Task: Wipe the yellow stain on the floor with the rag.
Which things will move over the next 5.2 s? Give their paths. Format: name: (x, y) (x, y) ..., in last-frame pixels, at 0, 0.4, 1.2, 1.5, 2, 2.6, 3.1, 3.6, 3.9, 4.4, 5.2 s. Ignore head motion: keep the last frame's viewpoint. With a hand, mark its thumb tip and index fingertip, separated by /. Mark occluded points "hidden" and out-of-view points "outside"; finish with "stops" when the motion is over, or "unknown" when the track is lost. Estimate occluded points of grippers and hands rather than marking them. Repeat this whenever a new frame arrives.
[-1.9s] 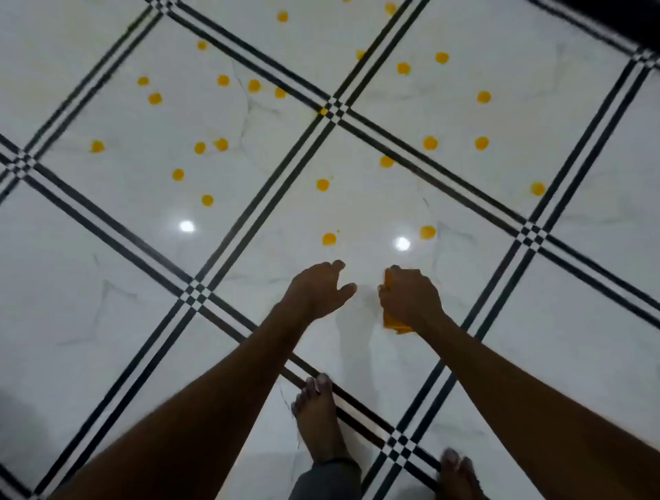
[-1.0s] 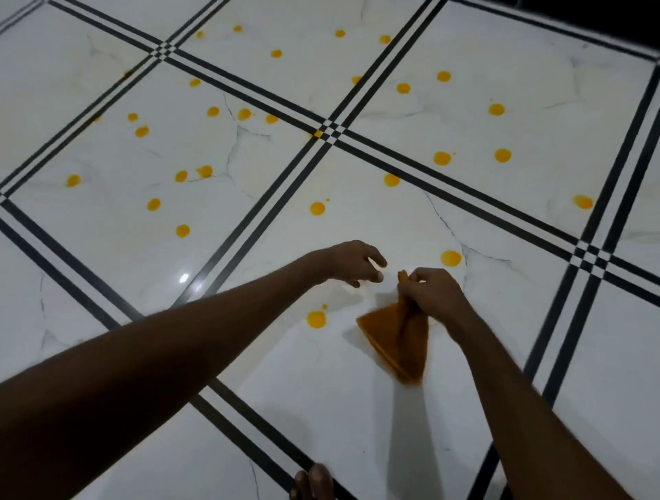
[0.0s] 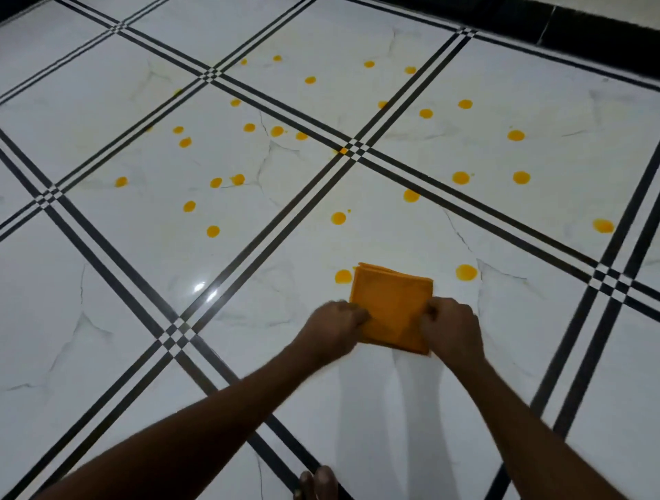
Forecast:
orange rag: (392, 307) (401, 324) (376, 249) (333, 269) (366, 263) (344, 264) (360, 238) (391, 219) (462, 215) (440, 246) (463, 257)
left hand: (359, 325)/(362, 322) (301, 298)/(293, 261) (277, 281)/(264, 245) (276, 282)/(265, 246) (281, 260)/(274, 232) (299, 245)/(291, 213) (308, 246)/(299, 206) (351, 220)/(338, 185) (352, 222)/(343, 184) (351, 223)/(343, 185) (377, 228)/(381, 191)
right hand: (429, 316)/(425, 319) (380, 331)/(407, 301) (356, 259)/(371, 226) (313, 280)/(319, 245) (349, 268)/(365, 238) (320, 270)/(333, 238) (339, 242)/(351, 214) (372, 222)/(381, 194) (440, 212)/(465, 191) (417, 246)/(443, 222) (437, 250)/(471, 231)

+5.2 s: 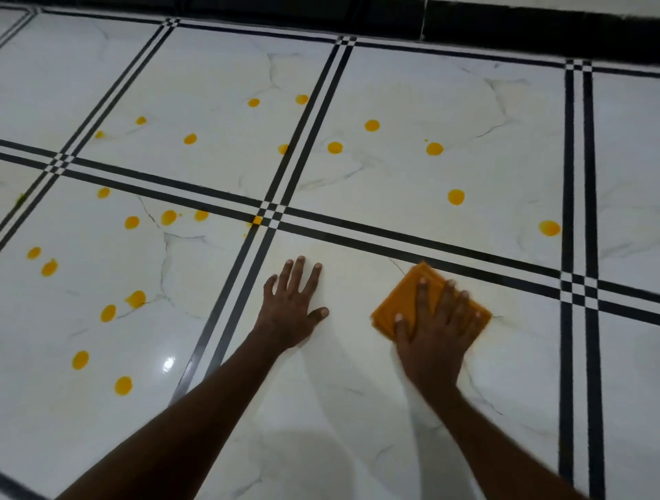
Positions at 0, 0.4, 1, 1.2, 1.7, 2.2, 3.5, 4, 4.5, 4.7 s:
orange rag: (431, 316) (403, 264) (352, 244) (335, 242) (306, 210) (289, 227) (377, 220) (408, 183) (423, 190) (422, 195)
left hand: (327, 309)/(316, 263) (312, 283)/(311, 251) (312, 270)/(299, 233) (281, 266)/(261, 236) (250, 268)/(220, 242) (258, 269)/(225, 241) (300, 241)/(277, 203) (328, 203)/(317, 170) (337, 197)/(334, 178) (355, 220)/(337, 191)
right hand: (401, 316)/(429, 282) (379, 277)/(389, 250) (333, 274)/(345, 237) (318, 244)/(325, 214) (285, 211)/(297, 181) (270, 229)/(279, 195) (366, 216)/(383, 197) (396, 161)/(393, 148) (408, 185)/(411, 175) (404, 205)/(406, 180)

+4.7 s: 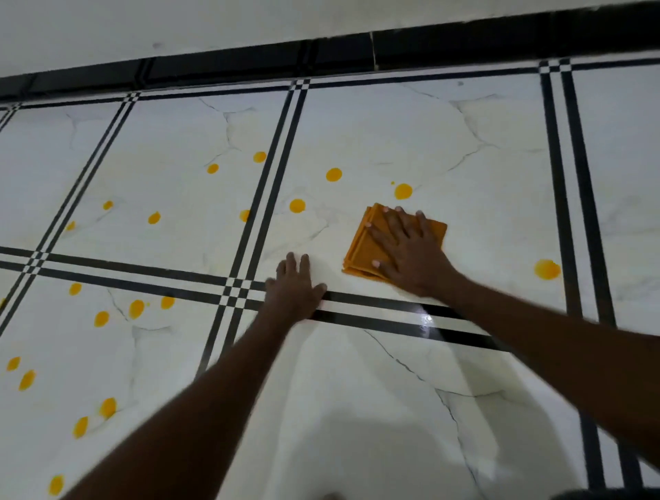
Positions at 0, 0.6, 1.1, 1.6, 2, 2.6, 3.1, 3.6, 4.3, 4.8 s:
orange rag: (394, 247) (473, 280) (524, 290) (494, 292) (486, 272) (442, 219) (383, 197) (396, 190) (353, 223) (306, 225)
left hand: (324, 286)/(302, 254) (390, 290)/(374, 246) (398, 286)/(377, 244) (399, 286)/(376, 242) (395, 288)/(369, 241) (351, 264)/(333, 224) (337, 259)/(302, 227) (325, 263)/(281, 227) (290, 261)/(266, 232) (267, 277)/(243, 248)
right hand: (374, 263)/(375, 230) (442, 281)/(473, 244) (488, 275)/(533, 247) (455, 290)/(491, 254) (449, 266)/(485, 233) (409, 223)/(433, 196) (355, 206)/(373, 176) (364, 192)/(385, 160) (333, 235)/(348, 197) (281, 236)/(286, 208)

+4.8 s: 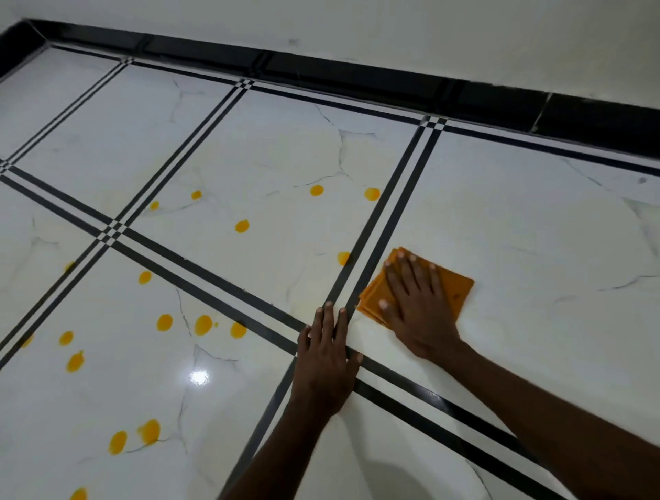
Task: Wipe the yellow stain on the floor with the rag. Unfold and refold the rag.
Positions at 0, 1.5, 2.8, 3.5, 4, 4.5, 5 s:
orange rag: (416, 296) (379, 308) (328, 332) (140, 320) (72, 233) outside outside
left hand: (361, 347)/(342, 303) (340, 352)/(293, 305) (237, 384)/(223, 364) (70, 262)/(108, 281) outside outside outside
right hand: (384, 300)/(394, 265) (346, 322)/(352, 276) (330, 306)/(335, 297) (63, 286)/(106, 283) (107, 157)/(117, 178) outside (5, 216)/(21, 133)

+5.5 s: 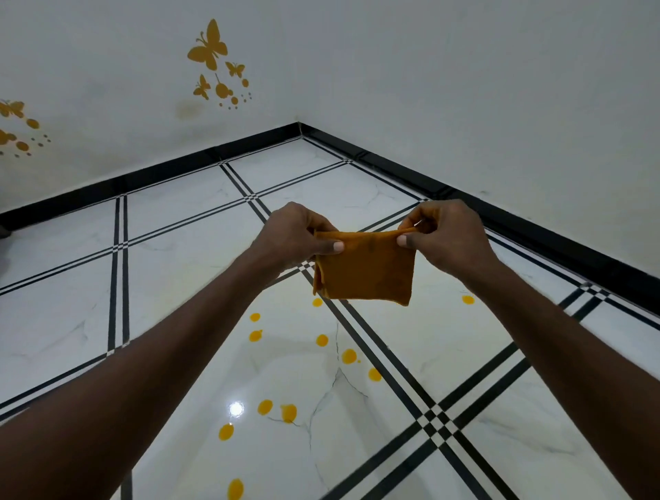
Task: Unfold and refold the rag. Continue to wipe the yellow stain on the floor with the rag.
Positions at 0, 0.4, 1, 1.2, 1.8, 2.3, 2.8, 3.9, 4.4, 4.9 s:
orange rag: (365, 267) (357, 289) (317, 416) (316, 414) (308, 375) (274, 411) (246, 398) (230, 416) (240, 483) (254, 446)
left hand: (342, 243)/(336, 236) (321, 248)/(319, 256) (250, 411)/(257, 409) (204, 413)/(196, 404) (191, 433)/(174, 403) (191, 436)/(175, 405) (165, 448)/(151, 419) (179, 444)/(163, 413) stops
right hand: (397, 238)/(403, 232) (380, 241)/(384, 240) (338, 444)/(344, 431) (307, 421)/(313, 388) (289, 391)/(295, 356) (251, 428)/(258, 387) (221, 420)/(227, 381) (200, 437)/(206, 399) outside/(216, 458) (224, 462)/(234, 419)

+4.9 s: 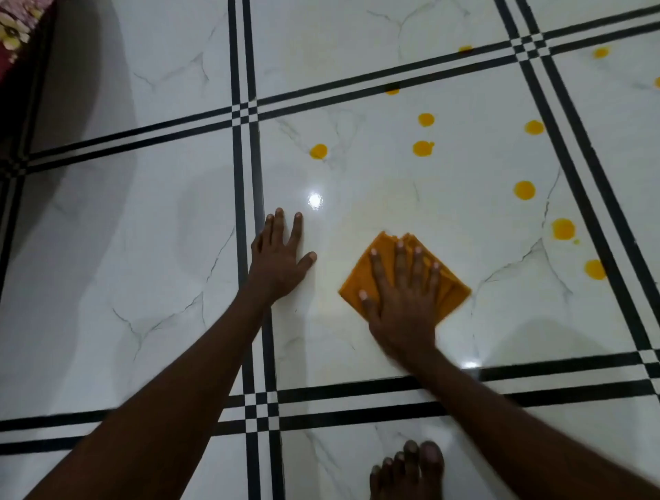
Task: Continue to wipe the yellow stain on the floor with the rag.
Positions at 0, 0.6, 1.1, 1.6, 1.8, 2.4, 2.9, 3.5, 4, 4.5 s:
orange rag: (404, 289) (419, 225) (402, 194) (388, 145) (381, 192) (380, 158) (388, 134) (405, 156) (447, 162) (507, 166)
left hand: (314, 252)/(297, 213) (309, 227)/(282, 191) (277, 200)/(254, 171) (277, 198)/(255, 169) (277, 194)/(255, 168) (334, 181)/(307, 129) (337, 187)/(309, 130) (339, 185)/(310, 129) (343, 155)/(322, 139) (424, 162)/(408, 125)
right hand: (366, 289)/(383, 249) (389, 231)/(406, 192) (368, 195)/(386, 158) (357, 148)/(373, 116) (348, 199)/(362, 164) (350, 172)/(358, 133) (359, 144)/(368, 111) (377, 179)/(373, 140) (412, 178)/(420, 137) (467, 173)/(487, 132)

